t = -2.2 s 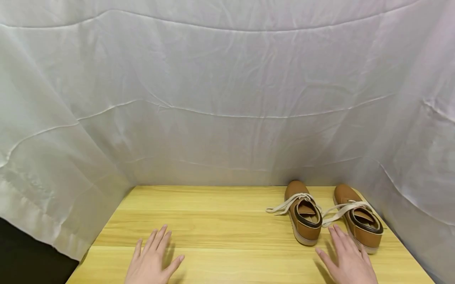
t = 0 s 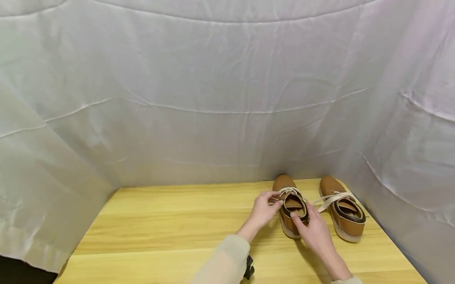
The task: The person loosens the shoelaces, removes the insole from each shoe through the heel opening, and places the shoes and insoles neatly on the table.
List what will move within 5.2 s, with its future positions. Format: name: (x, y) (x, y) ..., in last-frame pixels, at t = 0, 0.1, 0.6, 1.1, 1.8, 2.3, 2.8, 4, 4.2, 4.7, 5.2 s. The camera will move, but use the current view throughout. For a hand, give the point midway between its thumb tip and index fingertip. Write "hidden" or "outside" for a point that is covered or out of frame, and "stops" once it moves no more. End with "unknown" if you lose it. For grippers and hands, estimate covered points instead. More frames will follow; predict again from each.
brown leather shoe: (290, 206) (290, 205) (290, 206) (287, 206) (280, 208) (270, 210) (258, 213) (226, 230) (225, 232) (224, 240) (222, 243)
cream shoelace: (286, 192) (286, 192) (286, 191) (282, 192) (275, 194) (264, 196) (253, 199) (218, 220) (215, 227) (214, 236) (214, 239)
left hand: (283, 198) (285, 198) (286, 200) (284, 202) (279, 205) (269, 209) (258, 213) (218, 221) (209, 222) (209, 233) (209, 239)
right hand: (301, 207) (301, 207) (300, 207) (298, 207) (293, 208) (283, 212) (272, 214) (244, 226) (243, 228) stops

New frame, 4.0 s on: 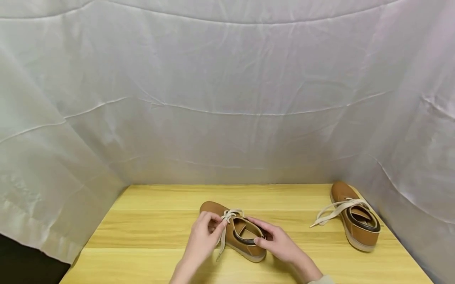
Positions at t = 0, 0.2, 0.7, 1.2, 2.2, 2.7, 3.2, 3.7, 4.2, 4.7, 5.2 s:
brown leather shoe: (235, 231) (233, 234) (232, 242) (230, 244) stops
cream shoelace: (227, 221) (223, 228) (221, 237) (222, 240) (222, 238) (222, 237) stops
left hand: (227, 222) (217, 222) (217, 233) (217, 240) stops
right hand: (252, 228) (251, 230) (250, 232) (249, 233) (224, 225) (225, 227) (226, 225) (228, 223) (230, 219) (231, 217) (234, 216)

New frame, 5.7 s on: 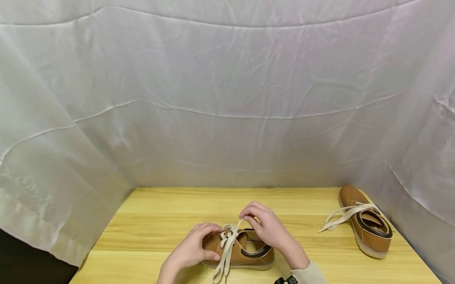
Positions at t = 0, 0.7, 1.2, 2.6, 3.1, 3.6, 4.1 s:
cream shoelace: (232, 238) (233, 237) (234, 236) (236, 234) stops
right hand: (243, 218) (246, 215) (250, 213) (259, 207) (264, 206) (269, 203) (274, 201)

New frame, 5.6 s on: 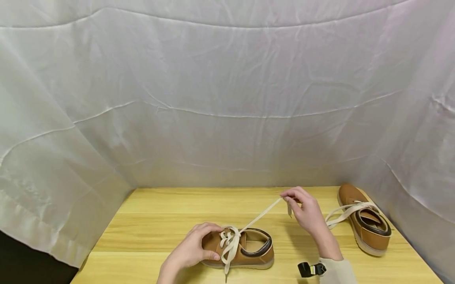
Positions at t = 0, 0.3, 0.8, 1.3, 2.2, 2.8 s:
right hand: (286, 197) (288, 196) (292, 195) (297, 194) (305, 192) (311, 192)

